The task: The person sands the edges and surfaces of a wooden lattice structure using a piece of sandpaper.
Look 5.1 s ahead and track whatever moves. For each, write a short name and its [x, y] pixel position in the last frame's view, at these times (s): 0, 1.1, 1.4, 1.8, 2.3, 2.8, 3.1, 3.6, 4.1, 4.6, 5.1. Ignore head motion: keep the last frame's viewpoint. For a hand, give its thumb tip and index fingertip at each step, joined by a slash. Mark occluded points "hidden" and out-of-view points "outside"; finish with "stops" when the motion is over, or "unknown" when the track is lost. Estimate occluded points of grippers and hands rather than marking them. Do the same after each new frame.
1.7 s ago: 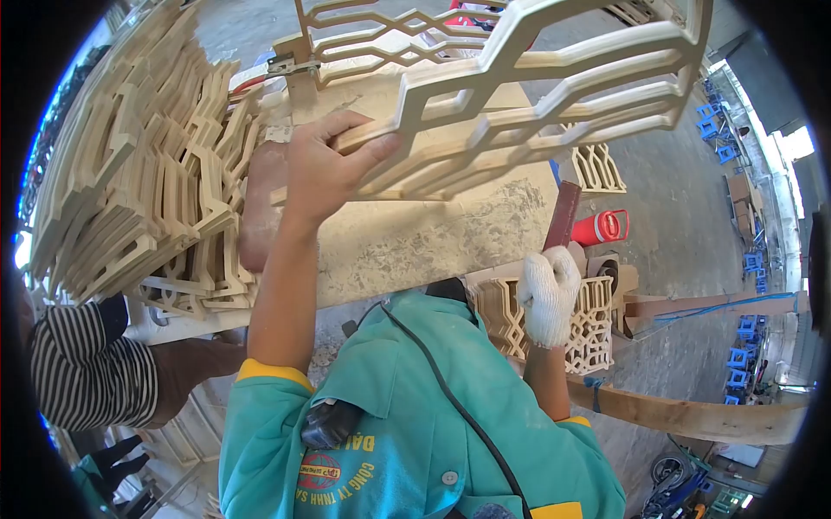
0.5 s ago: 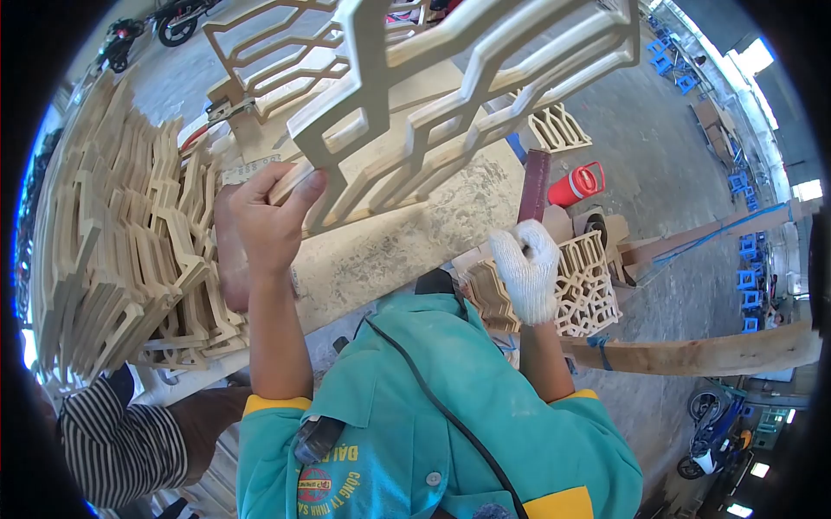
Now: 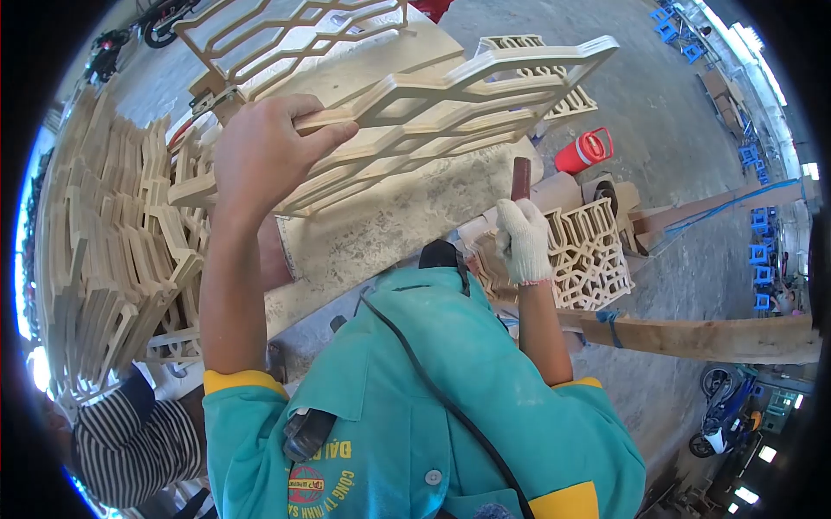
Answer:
wooden lattice panel: [409, 127] [400, 135] [399, 139] [396, 138] stops
reddish-brown sandpaper stick: [521, 188] [475, 164] [452, 174] [445, 175] [485, 175] [501, 151] [467, 170] [503, 158] [492, 159] [501, 161] [507, 159]
left hand: [350, 129]/[313, 128] [359, 112]/[317, 105] [356, 113]/[316, 103] [356, 112]/[316, 102] [358, 115]/[318, 101] [359, 114]/[316, 100] [360, 110]/[318, 94] [349, 106]/[309, 103] [352, 112]/[309, 108] [351, 110]/[309, 108] [354, 111]/[314, 102]
right hand: [501, 204]/[509, 223] [464, 173]/[471, 186] [444, 188]/[453, 199] [450, 187]/[458, 197] [498, 190]/[505, 201] [495, 166]/[504, 179] [490, 171]/[497, 183] [505, 162]/[506, 178] [509, 155]/[511, 176] [504, 172]/[507, 191] [525, 162]/[525, 185]

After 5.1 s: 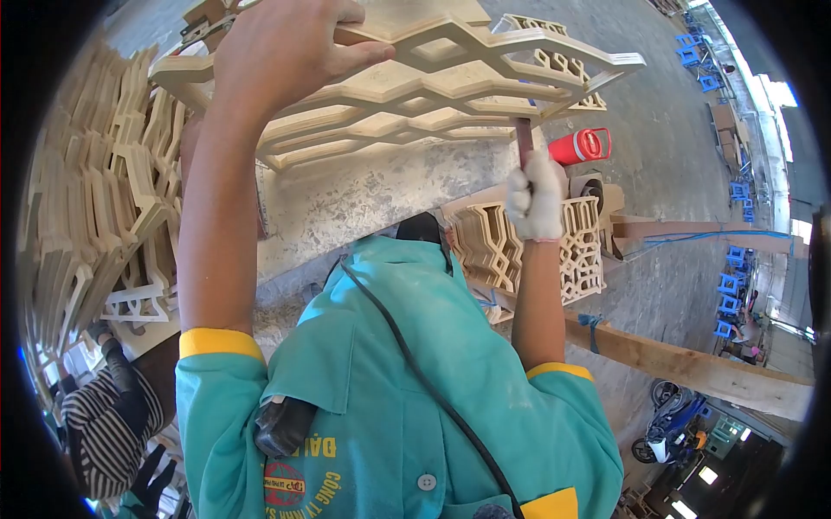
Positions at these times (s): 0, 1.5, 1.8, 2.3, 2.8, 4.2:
wooden lattice panel: [419, 95] [412, 91] [410, 94] [408, 93] [397, 97] [414, 102]
reddish-brown sandpaper stick: [526, 144] [480, 158] [461, 149] [462, 144] [454, 152] [565, 130]
right hand: [544, 152]/[539, 175] [480, 177]/[482, 196] [460, 164]/[466, 178] [461, 163]/[467, 173] [459, 173]/[466, 187] [574, 144]/[577, 177]

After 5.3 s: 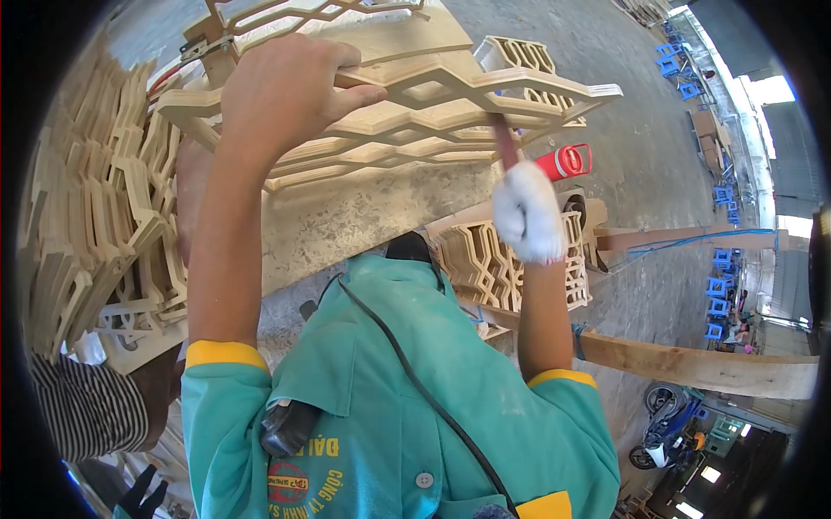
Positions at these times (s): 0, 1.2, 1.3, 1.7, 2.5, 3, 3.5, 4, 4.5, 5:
wooden lattice panel: [408, 125] [408, 124] [407, 125] [407, 123] [416, 126] [407, 122] [443, 100] [450, 95] [412, 101] [409, 97]
reddish-brown sandpaper stick: [506, 145] [531, 144] [542, 145] [539, 158] [576, 144] [563, 138] [607, 165] [568, 125] [524, 122] [501, 139]
left hand: [380, 92]/[335, 72] [381, 90]/[339, 70] [380, 91]/[337, 73] [381, 91]/[334, 73] [352, 99]/[301, 88] [349, 97]/[298, 88] [319, 105]/[285, 93] [375, 100]/[326, 85] [385, 93]/[328, 86] [384, 78]/[325, 69]
right hand: [539, 159]/[542, 194] [554, 158]/[559, 182] [544, 158]/[544, 184] [537, 192]/[543, 215] [544, 185]/[565, 200] [532, 183]/[554, 193] [547, 224]/[574, 239] [564, 161]/[561, 173] [534, 142]/[519, 126] [505, 165]/[504, 179]

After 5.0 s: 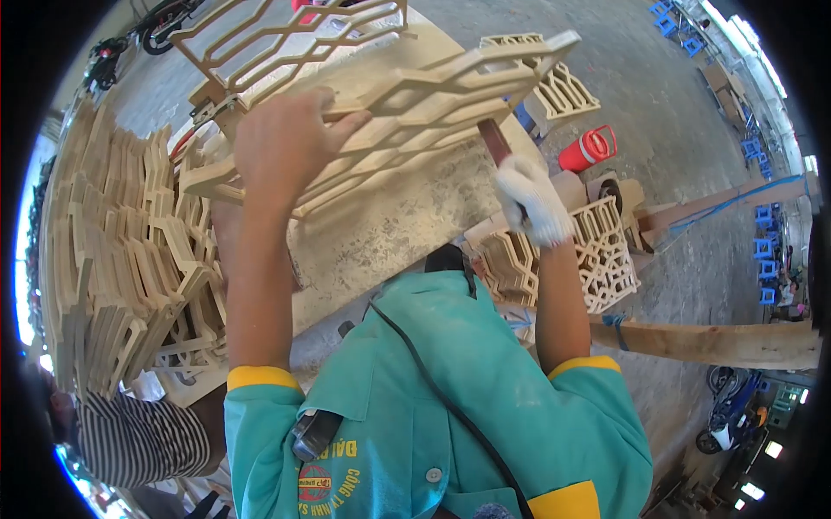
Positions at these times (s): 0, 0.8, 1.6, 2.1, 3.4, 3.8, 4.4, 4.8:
wooden lattice panel: [396, 127] [408, 132] [395, 134] [389, 135] [386, 125] [343, 134] [353, 143] [351, 139]
reddish-brown sandpaper stick: [497, 145] [468, 134] [462, 138] [461, 141] [460, 139] [461, 175] [452, 137] [465, 133]
left hand: [368, 116]/[316, 119] [371, 135]/[318, 134] [362, 126]/[308, 130] [357, 128]/[331, 118] [352, 102]/[346, 103] [366, 104]/[368, 103] [379, 101]/[375, 94] [385, 98]/[378, 95]
right hand: [506, 170]/[510, 183] [459, 167]/[477, 171] [454, 175]/[470, 175] [451, 190]/[470, 189] [458, 150]/[460, 153] [451, 154]/[443, 146] [443, 170]/[454, 119] [454, 167]/[470, 130]

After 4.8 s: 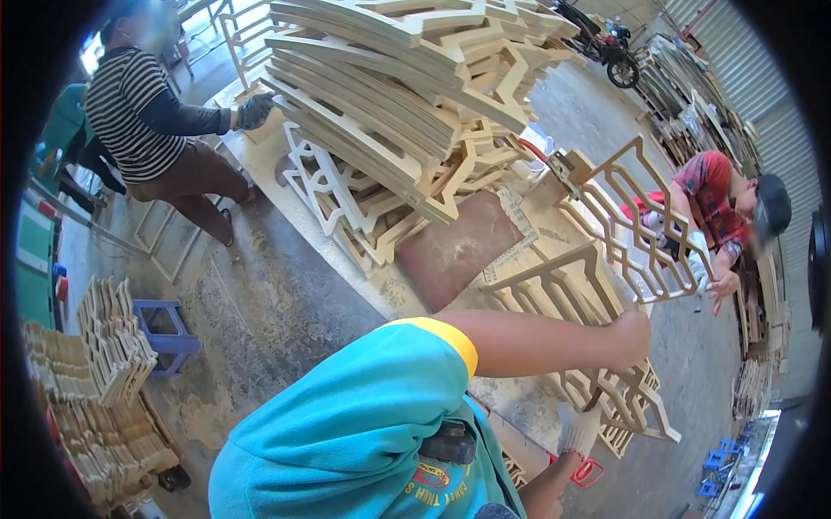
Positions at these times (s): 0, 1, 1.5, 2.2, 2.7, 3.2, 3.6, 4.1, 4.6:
wooden lattice panel: [584, 340] [595, 428] [609, 434] [605, 439] [612, 428] [619, 429] [618, 433] [617, 428] [611, 417]
reddish-brown sandpaper stick: [592, 401] [586, 452] [593, 503] [582, 467] [599, 454] [608, 459] [602, 450] stops
left hand: [619, 360]/[619, 351] [607, 418]/[619, 402] [620, 429]/[633, 416] [611, 432]/[628, 418] [619, 426]/[633, 414] [623, 422]/[639, 406] [623, 427]/[635, 411] [624, 426]/[639, 411] [625, 407]/[629, 399]
right hand: [568, 405]/[593, 401] [582, 450]/[580, 442] [582, 503]/[581, 496] [568, 470]/[584, 462] [585, 456]/[584, 448] [600, 455]/[594, 453] [593, 452]/[587, 451] [594, 448]/[587, 447] [591, 455]/[585, 454]

